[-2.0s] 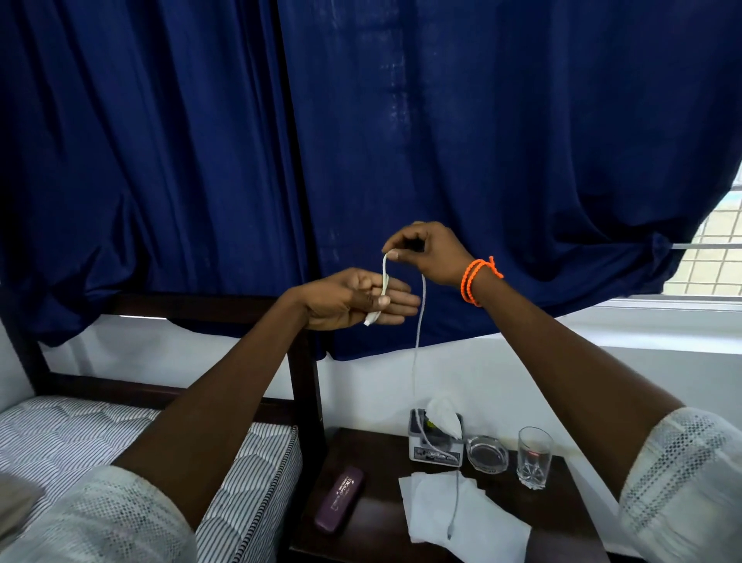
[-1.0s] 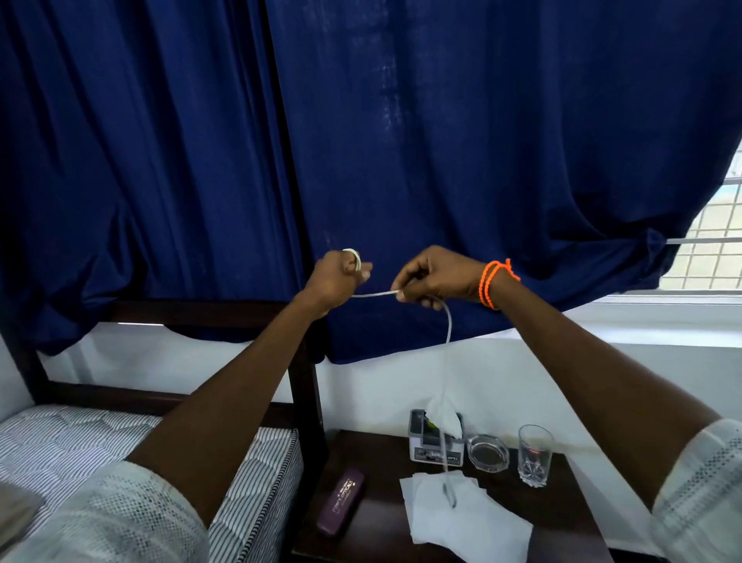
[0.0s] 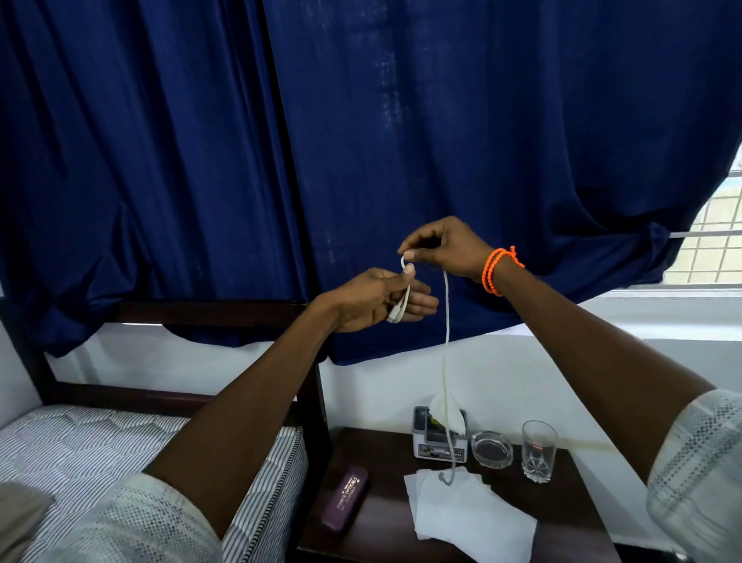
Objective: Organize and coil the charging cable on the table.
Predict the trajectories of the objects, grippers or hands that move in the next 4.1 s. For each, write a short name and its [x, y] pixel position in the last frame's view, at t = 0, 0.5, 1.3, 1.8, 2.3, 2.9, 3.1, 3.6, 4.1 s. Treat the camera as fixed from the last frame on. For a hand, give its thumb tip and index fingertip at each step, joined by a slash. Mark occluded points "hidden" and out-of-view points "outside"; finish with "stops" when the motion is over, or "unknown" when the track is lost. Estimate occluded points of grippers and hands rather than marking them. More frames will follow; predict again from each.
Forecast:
white charging cable: [402, 296] [400, 268] [398, 299] [402, 279] [372, 258] [384, 299] [369, 291] [397, 303] [388, 292]
left hand: [414, 267]/[426, 292] [389, 226]/[416, 238] [396, 260]/[414, 302] [399, 245]/[433, 261] [349, 233]/[378, 235] [378, 267]/[394, 286] [352, 267]/[371, 277] [395, 278]/[411, 302] [393, 262]/[417, 286]
right hand: [407, 255]/[403, 252] [404, 285]/[399, 288] [415, 269]/[412, 260] [417, 258]/[405, 256] [393, 290]/[391, 303] [416, 293]/[410, 290] [422, 298]/[415, 296] [408, 261]/[403, 258] [401, 268]/[397, 284]

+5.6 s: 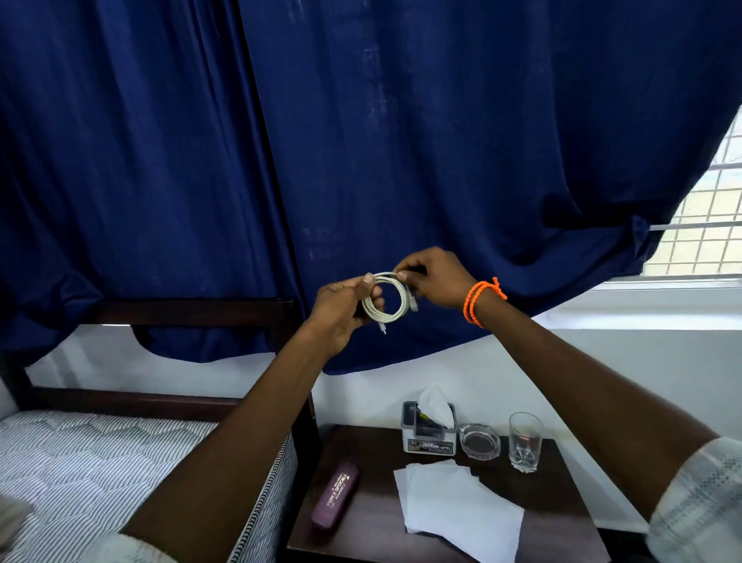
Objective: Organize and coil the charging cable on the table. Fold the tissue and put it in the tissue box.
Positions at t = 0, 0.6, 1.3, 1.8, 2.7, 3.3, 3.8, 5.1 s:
white charging cable: [386, 298] [376, 293] [374, 329] [380, 372] [367, 435] [369, 440] stops
stack of white tissues: [457, 506] [457, 506] [457, 506] [457, 506] [457, 506] [457, 506] [457, 506] [473, 515]
left hand: [372, 279]/[381, 284] [361, 273]/[369, 274] [368, 306]/[374, 312] [365, 360]/[373, 370] [352, 437]/[358, 430] [356, 437]/[363, 429] [382, 451]/[387, 446] [452, 496]/[447, 502]
right hand: [401, 274]/[395, 279] [379, 279]/[382, 287] [386, 330]/[390, 322] [389, 378]/[396, 373] [376, 440]/[377, 435] [378, 446]/[372, 440] [429, 465]/[426, 456] [500, 512]/[510, 501]

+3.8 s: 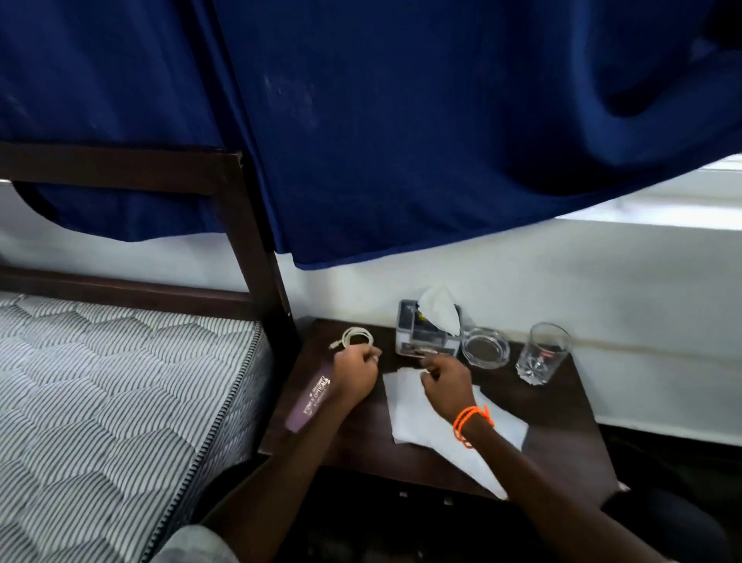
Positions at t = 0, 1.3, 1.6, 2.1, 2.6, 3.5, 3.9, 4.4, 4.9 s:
stack of white tissues: [441, 424] [469, 428] [466, 422] [464, 420] [456, 420] [461, 406] [464, 421] stops
left hand: [371, 359]/[377, 353] [449, 410]/[444, 417] [443, 407]/[430, 399] [437, 414]/[420, 399] [431, 413]/[419, 397] [452, 398]/[443, 379] [437, 407]/[431, 410] [427, 422]/[424, 409] [421, 414]/[418, 402]
right hand: [427, 377]/[424, 367] [503, 430]/[515, 418] [509, 430]/[523, 418] [506, 428]/[515, 422] [494, 432]/[502, 421] [493, 394]/[488, 398] [492, 418]/[494, 411] [495, 420]/[499, 418] [499, 418]/[504, 425]

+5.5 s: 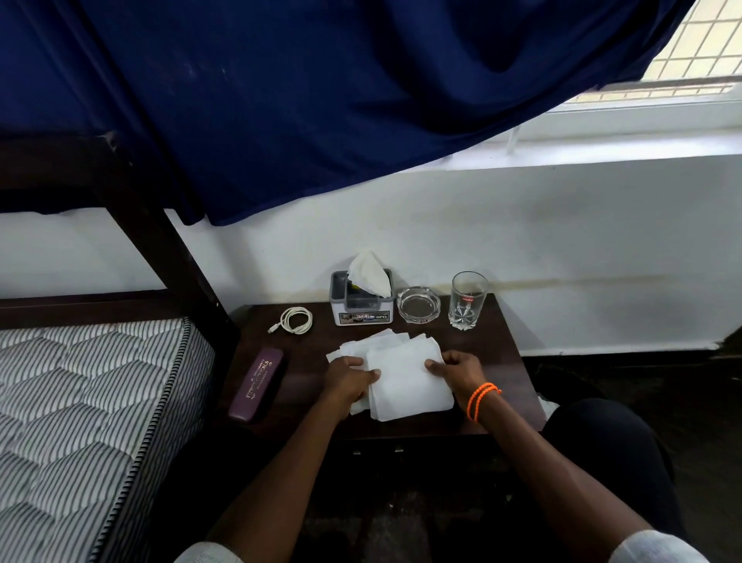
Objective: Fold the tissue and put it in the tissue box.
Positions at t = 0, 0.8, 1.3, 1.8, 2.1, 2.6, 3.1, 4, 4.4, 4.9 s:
stack of white tissues: [405, 376] [381, 372] [386, 372] [385, 371] [386, 371] [386, 371] [388, 370] [392, 344] [388, 347] [386, 352]
left hand: [379, 373]/[363, 364] [349, 382]/[343, 364] [372, 376]/[360, 380] [364, 379]/[356, 381] [369, 380]/[367, 380] [370, 372]/[369, 367] [363, 368]/[355, 338] [356, 344]/[361, 328] [369, 350]/[365, 335] [371, 349]/[361, 345]
right hand: [425, 368]/[431, 366] [411, 370]/[418, 373] [414, 371]/[420, 374] [413, 370]/[416, 373] [412, 370]/[411, 370] [412, 370]/[411, 369] [412, 371]/[413, 371] [413, 345]/[411, 328] [406, 349]/[406, 337] [410, 350]/[414, 332]

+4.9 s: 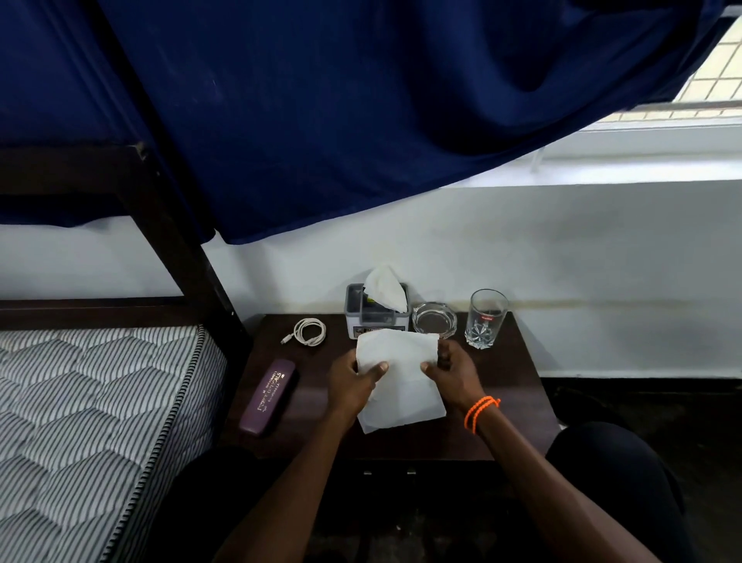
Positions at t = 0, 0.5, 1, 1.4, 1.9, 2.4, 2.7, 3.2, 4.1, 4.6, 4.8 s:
stack of white tissues: [400, 369] [402, 369] [399, 381] [394, 384] [397, 384] [397, 384] [397, 384] [396, 383] [395, 360] [383, 387] [382, 384]
left hand: [385, 366]/[375, 360] [384, 358]/[381, 355] [343, 388]/[344, 371] [373, 391]/[351, 372] [383, 386]/[365, 373] [377, 383]/[344, 357] [381, 382]/[344, 360] [382, 385]/[360, 373] [371, 372]/[370, 368] [360, 393]/[355, 398] [367, 392]/[360, 389]
right hand: [425, 368]/[429, 350] [425, 358]/[422, 351] [432, 377]/[431, 373] [424, 381]/[422, 380] [424, 381]/[421, 376] [424, 380]/[422, 375] [424, 380]/[422, 376] [423, 380]/[421, 377] [416, 352]/[415, 348] [405, 372]/[404, 368] [404, 371]/[402, 368]

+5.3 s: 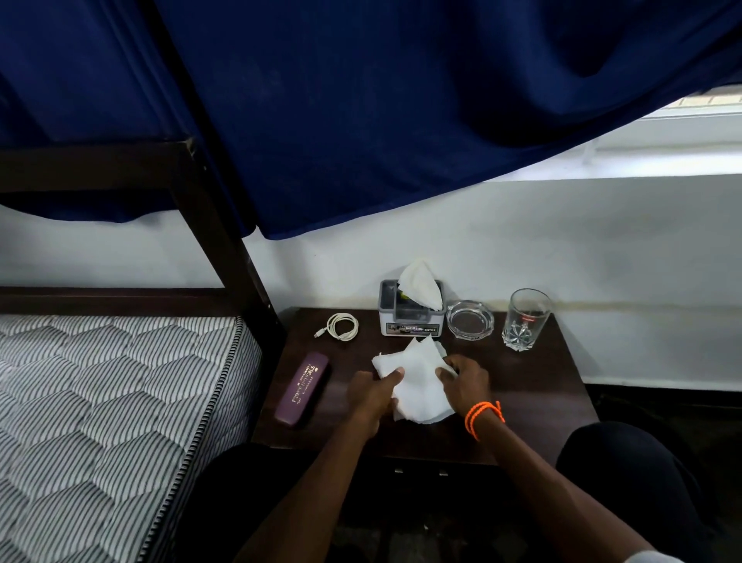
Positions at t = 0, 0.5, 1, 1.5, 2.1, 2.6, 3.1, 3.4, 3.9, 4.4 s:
stack of white tissues: [417, 380] [418, 390] [418, 382] [426, 355] [425, 389] [430, 356] [420, 360] stops
left hand: [403, 372]/[398, 386] [403, 392]/[398, 394] [402, 394]/[395, 401] [395, 370]/[396, 368] [396, 407]/[397, 399] [391, 373]/[398, 366] [394, 371]/[393, 364] [399, 372]/[399, 370] [398, 365]/[396, 356] [399, 360]/[396, 357]
right hand: [440, 373]/[439, 367] [442, 379]/[443, 380] [444, 372]/[445, 373] [452, 356]/[462, 349] [442, 390]/[446, 389] [444, 362]/[444, 348] [437, 364]/[441, 342] [436, 367]/[436, 345] stops

